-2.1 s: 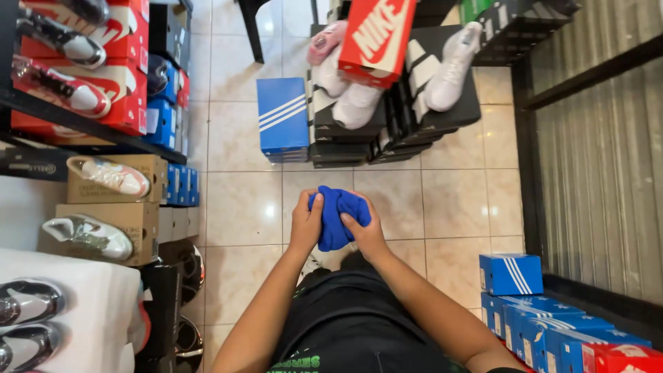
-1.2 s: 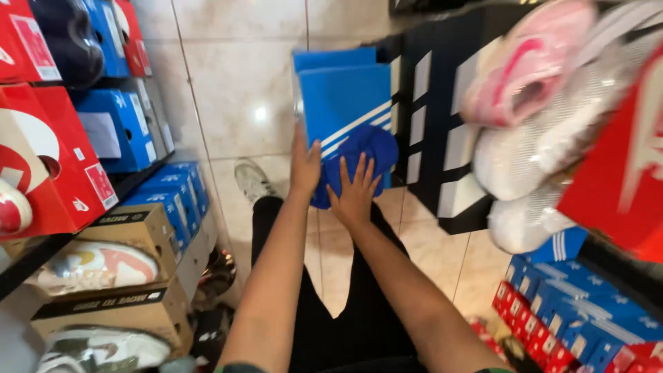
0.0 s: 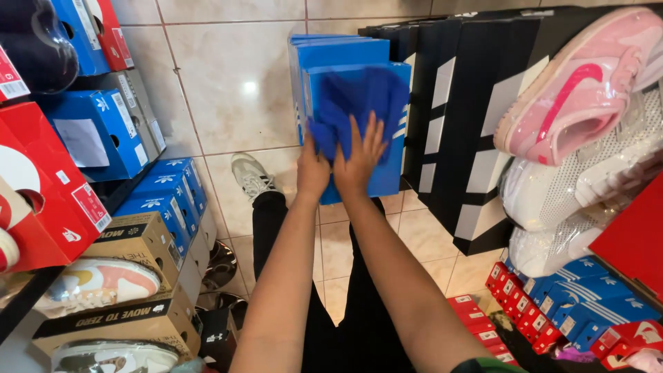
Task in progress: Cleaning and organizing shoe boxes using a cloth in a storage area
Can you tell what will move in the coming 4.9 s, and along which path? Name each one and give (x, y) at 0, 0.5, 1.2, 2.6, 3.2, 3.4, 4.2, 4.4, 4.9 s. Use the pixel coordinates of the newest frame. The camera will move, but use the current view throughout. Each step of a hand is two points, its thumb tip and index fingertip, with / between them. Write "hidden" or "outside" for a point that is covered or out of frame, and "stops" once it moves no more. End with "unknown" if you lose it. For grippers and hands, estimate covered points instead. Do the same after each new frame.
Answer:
blue cloth: (354, 106) (371, 68) (351, 174) (315, 156) (313, 185) (277, 219) (254, 187) (278, 149) (291, 112)
blue Adidas shoe box: (359, 133) (350, 137) (358, 126) (367, 122) (372, 144) (389, 152) (307, 153) (303, 159) (297, 164)
left hand: (319, 154)/(314, 131) (324, 140)/(306, 114) (328, 137)/(307, 111) (312, 130)/(308, 132) (306, 166)/(298, 155) (258, 203)/(254, 184) (233, 171)/(218, 155) (225, 172)/(209, 151) (229, 182)/(214, 154)
right hand: (333, 146)/(344, 115) (391, 77)/(411, 70) (356, 192)/(334, 181) (349, 162)/(389, 125) (382, 194)/(411, 162) (333, 230)/(342, 195) (255, 209)/(267, 177) (285, 160)/(286, 137) (280, 145)/(285, 116)

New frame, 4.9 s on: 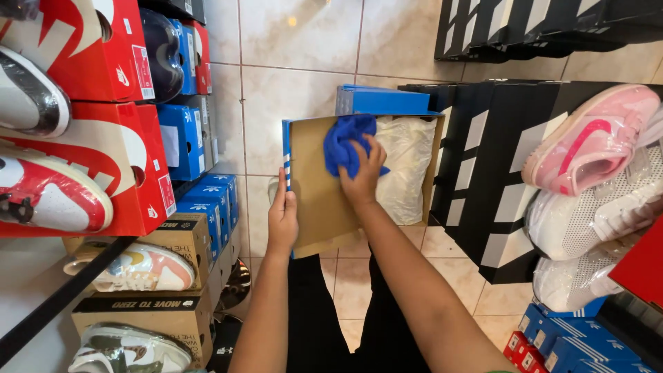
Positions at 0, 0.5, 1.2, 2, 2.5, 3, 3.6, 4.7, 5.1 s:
blue cloth: (347, 144) (351, 149) (399, 277) (403, 199) (414, 283) outside outside outside (585, 349)
blue Adidas shoe box: (363, 178) (364, 181) (408, 170) (389, 162) (377, 223) outside outside outside (609, 323)
left hand: (291, 192)/(283, 169) (296, 194)/(288, 172) (395, 169)/(355, 148) (379, 170)/(345, 145) (358, 223)/(322, 160) outside outside outside (614, 317)/(611, 301)
right hand: (333, 171)/(342, 147) (339, 177)/(352, 156) (396, 258)/(404, 246) (412, 174)/(415, 177) (430, 245)/(417, 227) outside outside outside (598, 342)/(590, 341)

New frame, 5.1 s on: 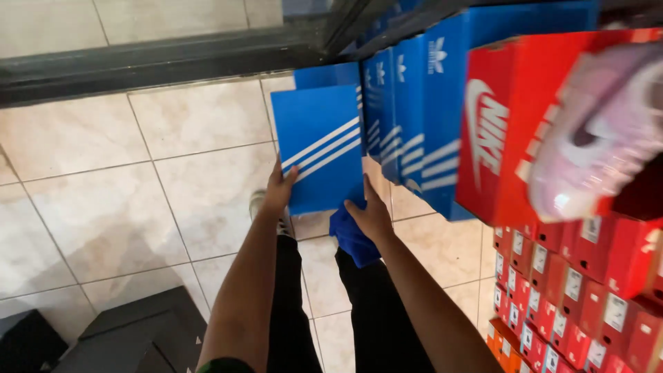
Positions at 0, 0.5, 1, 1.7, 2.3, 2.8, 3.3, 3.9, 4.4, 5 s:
blue cloth: (353, 235) (334, 193) (330, 195) (319, 294) outside outside outside outside outside outside
blue Adidas shoe box: (320, 148) (333, 116) (334, 114) (302, 131) (302, 131) (302, 131) (302, 131) (302, 131) hidden hidden
left hand: (296, 170)/(280, 152) (313, 134)/(296, 124) (317, 130)/(299, 120) (299, 253)/(306, 240) outside outside outside outside outside outside
right hand: (343, 202)/(361, 174) (338, 172)/(357, 146) (333, 175)/(348, 148) (310, 259)/(312, 256) outside outside outside outside outside outside

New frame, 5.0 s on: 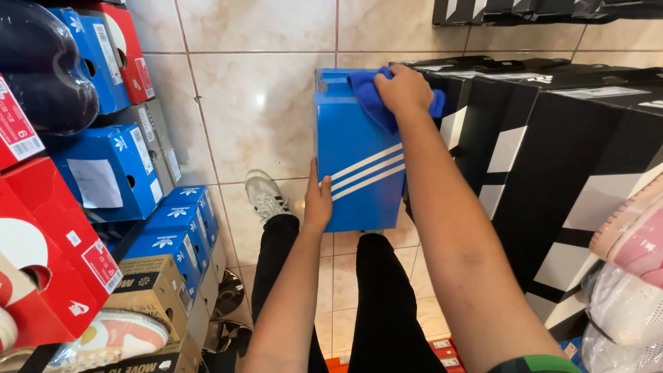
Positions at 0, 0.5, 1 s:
blue cloth: (379, 95) (406, 82) (390, 106)
blue Adidas shoe box: (360, 164) (357, 165) (340, 164)
left hand: (327, 176)/(313, 161) (322, 177)/(310, 160) (306, 172)/(300, 158)
right hand: (380, 78)/(390, 70) (424, 85)/(428, 74) (401, 118)/(410, 101)

